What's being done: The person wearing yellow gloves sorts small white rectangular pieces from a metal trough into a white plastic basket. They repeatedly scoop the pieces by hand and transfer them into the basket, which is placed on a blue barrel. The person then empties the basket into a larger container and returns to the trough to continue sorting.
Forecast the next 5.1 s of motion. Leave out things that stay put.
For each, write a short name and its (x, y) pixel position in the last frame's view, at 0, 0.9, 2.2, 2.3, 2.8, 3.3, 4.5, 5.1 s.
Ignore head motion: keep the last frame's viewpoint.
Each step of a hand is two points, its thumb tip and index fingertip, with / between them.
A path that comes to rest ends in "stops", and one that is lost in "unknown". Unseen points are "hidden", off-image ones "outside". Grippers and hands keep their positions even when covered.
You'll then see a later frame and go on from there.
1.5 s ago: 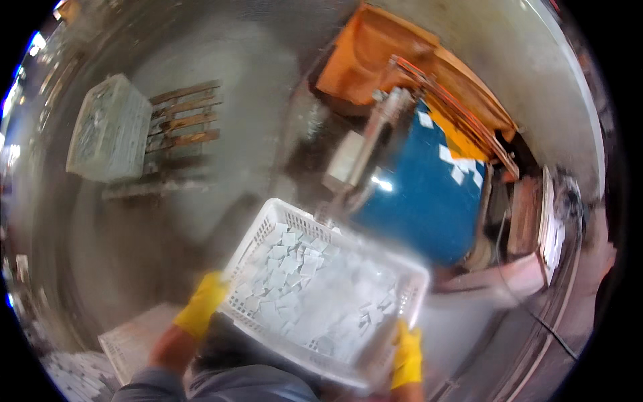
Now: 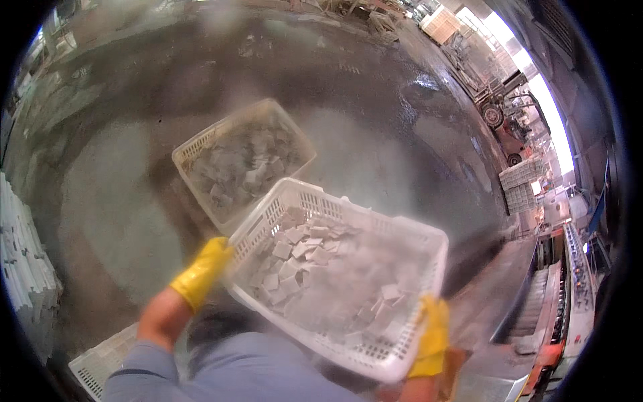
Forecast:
white perforated plastic basket: (337, 276) (276, 165) (282, 168) (278, 164) (272, 150) (283, 156) (296, 179) (282, 184)
left hand: (234, 247)/(232, 244) (217, 189)/(222, 180) (221, 208)/(220, 203) (219, 208)/(219, 203) (216, 203)/(218, 199) (231, 215)/(232, 209) (238, 227)/(238, 224) (234, 226)/(235, 224)
right hand: (428, 295)/(424, 300) (314, 82)/(319, 94) (356, 87)/(364, 87) (354, 77)/(362, 78) (344, 54)/(352, 57) (335, 65)/(345, 69) (362, 90)/(364, 91) (353, 86)/(358, 85)

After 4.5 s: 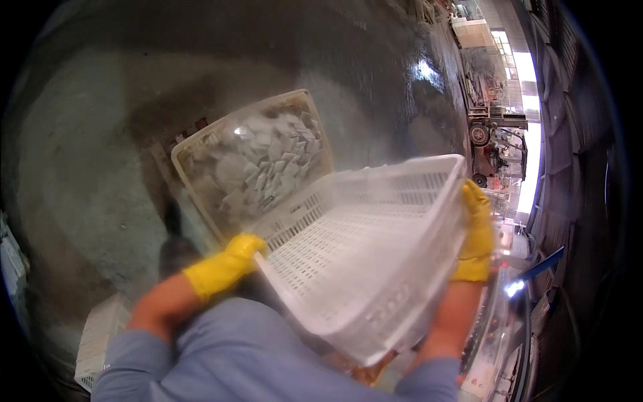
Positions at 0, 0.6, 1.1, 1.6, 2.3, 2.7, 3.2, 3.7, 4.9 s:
white perforated plastic basket: (362, 251) (353, 257) (332, 291) (298, 329) (265, 372) (256, 389) (248, 386) (259, 367) (263, 364)
left hand: (263, 260)/(261, 254) (255, 256)/(255, 251) (236, 267)/(246, 262) (235, 300)/(249, 293) (252, 355)/(253, 356) (236, 372)/(236, 373) (307, 374)/(326, 379) (303, 373)/(325, 380) (304, 369)/(326, 378)
right hand: (463, 189)/(458, 180) (467, 201)/(466, 190) (452, 279)/(456, 262) (304, 388)/(306, 382) (231, 342)/(233, 336) (227, 367)/(226, 361) (226, 375)/(224, 371) (234, 365)/(231, 361) (239, 361)/(234, 357)

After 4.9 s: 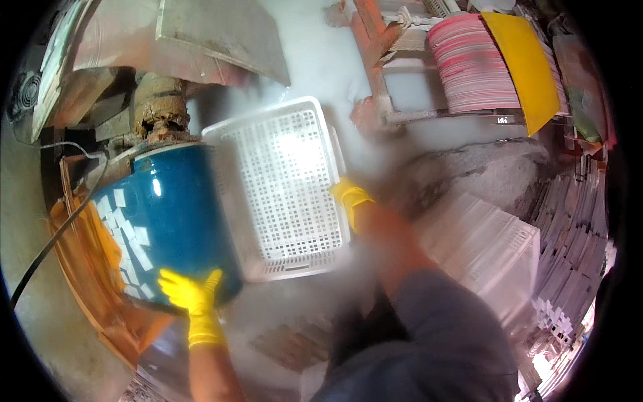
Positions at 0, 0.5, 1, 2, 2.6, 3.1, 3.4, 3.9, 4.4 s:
yellow plastic sheet: (524, 68) (524, 68) (524, 68) (385, 353) (309, 318) (270, 219) (244, 204) (251, 201) (253, 206)
left hand: (217, 276)/(162, 270) (217, 272)/(162, 268) (215, 272)/(162, 268) (239, 282)/(200, 269) (333, 351)/(332, 332) (173, 272)/(149, 272) (173, 278)/(148, 278) (175, 278)/(150, 278) unknown
right hand: (329, 187)/(334, 182) (325, 186)/(332, 177) (504, 136)/(501, 116) (447, 332)/(442, 312) (357, 292)/(331, 294) (298, 264)/(287, 262) (262, 259)/(265, 252) (258, 248)/(261, 253) (254, 246)/(256, 255)

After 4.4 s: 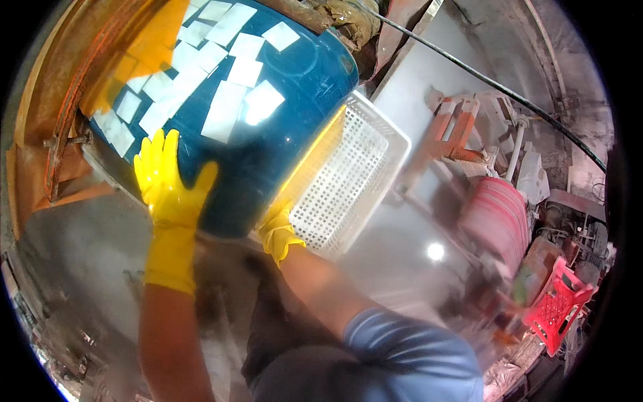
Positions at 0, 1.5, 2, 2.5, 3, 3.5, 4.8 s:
yellow plastic sheet: (309, 166) hidden (298, 225) stops
right hand: (260, 194)/(251, 202) (189, 139)/(219, 104) (215, 104)/(239, 69) (162, 373)/(147, 365) (187, 399)/(181, 401) outside outside

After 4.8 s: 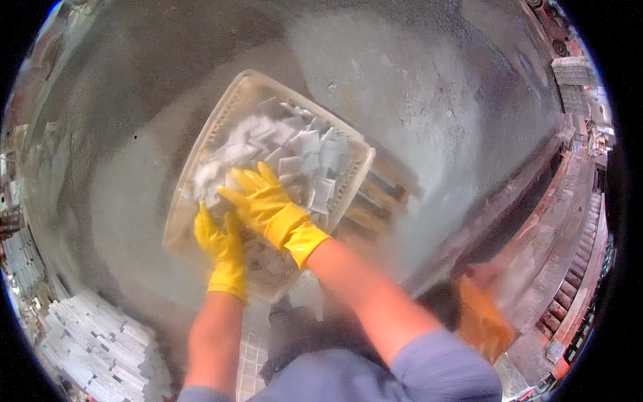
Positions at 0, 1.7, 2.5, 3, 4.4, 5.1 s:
left hand: (230, 216)/(203, 205) (216, 237)/(193, 216) (200, 245)/(186, 225) (247, 242)/(231, 210) (263, 262)/(254, 234) (310, 335)/(314, 314)
right hand: (241, 206)/(225, 191) (241, 153)/(245, 126) (215, 248)/(208, 227) (272, 246)/(275, 222) (276, 395)/(279, 392) (353, 391)/(350, 386)

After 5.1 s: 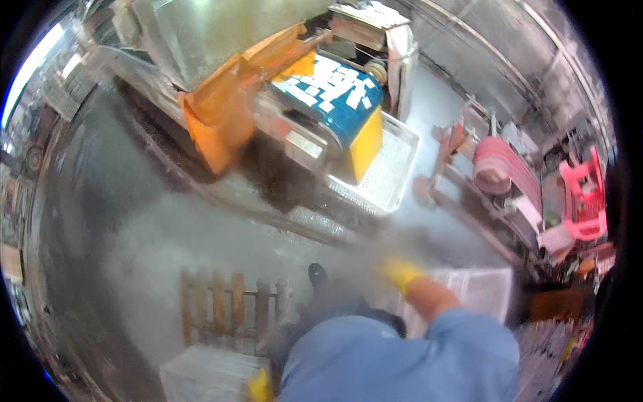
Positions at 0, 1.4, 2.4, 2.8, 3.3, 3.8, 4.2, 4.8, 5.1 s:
left hand: (270, 367)/(254, 363) (147, 224)/(142, 228) (111, 179)/(111, 185) (97, 172)/(98, 176) (92, 154)/(92, 159) (93, 140)/(92, 147) (88, 137)/(88, 143) (85, 119)/(86, 122) (81, 124)/(82, 129)
right hand: (371, 271)/(378, 261) (146, 76)/(151, 61) (150, 57)/(158, 52) (156, 51)/(163, 52) (139, 51)/(139, 45) (125, 53)/(127, 44) (127, 52)/(130, 42) (123, 50)/(124, 43) (116, 50)/(120, 45)

